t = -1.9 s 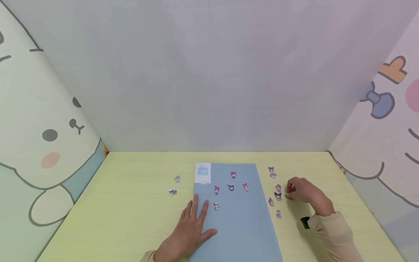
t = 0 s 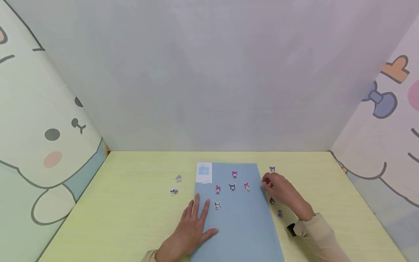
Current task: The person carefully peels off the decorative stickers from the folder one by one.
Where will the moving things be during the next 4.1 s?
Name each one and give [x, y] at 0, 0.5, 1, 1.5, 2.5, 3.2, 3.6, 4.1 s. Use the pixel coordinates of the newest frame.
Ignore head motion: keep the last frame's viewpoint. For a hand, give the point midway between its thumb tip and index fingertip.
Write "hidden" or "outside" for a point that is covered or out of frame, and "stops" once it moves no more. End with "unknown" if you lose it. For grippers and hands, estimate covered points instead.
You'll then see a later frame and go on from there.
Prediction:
right hand: [264, 188] [259, 189] [253, 189] [250, 190] [248, 190] [248, 189] [248, 188] [251, 187]

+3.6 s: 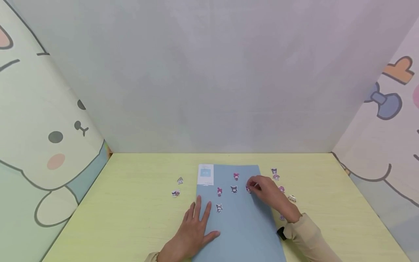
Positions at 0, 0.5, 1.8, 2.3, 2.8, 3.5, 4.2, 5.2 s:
pink and white bunny sticker: [248, 188] [250, 188] [270, 183] [280, 182] [289, 182] stops
right hand: [250, 190] [253, 189] [272, 183] [284, 182] [292, 183] [293, 184] [292, 184] [270, 180]

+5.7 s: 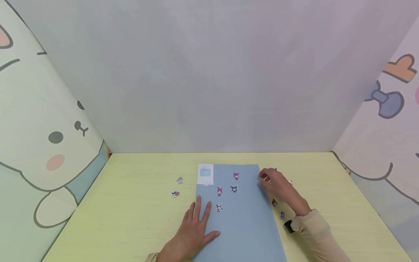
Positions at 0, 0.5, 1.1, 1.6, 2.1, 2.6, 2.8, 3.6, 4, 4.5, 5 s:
dark Kuromi sticker: [234, 188] [234, 188] [234, 188] [234, 188] [234, 189] [234, 189] [234, 189] [241, 188] [247, 188] [256, 191] [265, 196]
right hand: [261, 182] [252, 186] [244, 190] [240, 192] [237, 193] [237, 191] [238, 191] [244, 189] [249, 190] [258, 194] [267, 197]

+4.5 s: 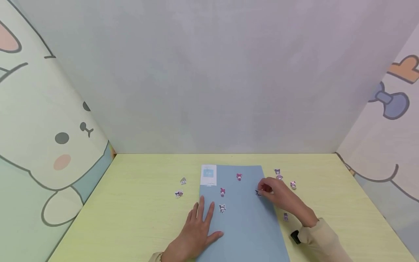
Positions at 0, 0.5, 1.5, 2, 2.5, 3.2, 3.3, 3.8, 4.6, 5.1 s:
dark Kuromi sticker: [259, 192] [268, 197] [289, 207] [292, 211] [292, 212] [292, 212] [292, 212] [292, 212] [292, 212] hidden
right hand: [261, 195] [270, 198] [290, 209] [294, 213] [293, 210] [283, 198] [281, 196] [271, 190] [258, 182] [253, 182]

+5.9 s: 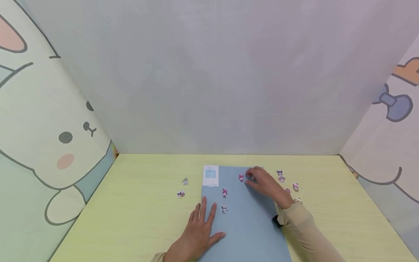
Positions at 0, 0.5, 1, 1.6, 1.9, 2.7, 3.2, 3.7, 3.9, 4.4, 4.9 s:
pink hooded bunny sticker: [241, 178] [241, 178] [241, 178] [241, 178] [241, 178] [248, 181] [254, 184] [260, 186] [261, 188] [273, 193] [279, 194]
right hand: [247, 182] [244, 181] [243, 180] [243, 179] [245, 180] [252, 183] [259, 185] [265, 188] [267, 190] [278, 195] [282, 197]

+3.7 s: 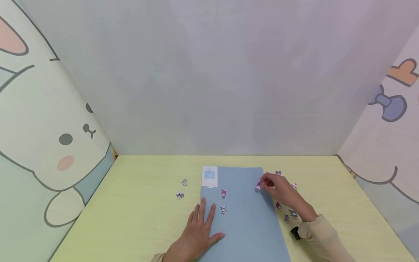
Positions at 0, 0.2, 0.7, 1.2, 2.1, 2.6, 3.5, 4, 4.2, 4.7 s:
pink hooded bunny sticker: [259, 186] [260, 188] [272, 193] [277, 194] stops
right hand: [263, 188] [266, 190] [276, 195] [281, 197] [278, 197] [274, 197] [261, 210] stops

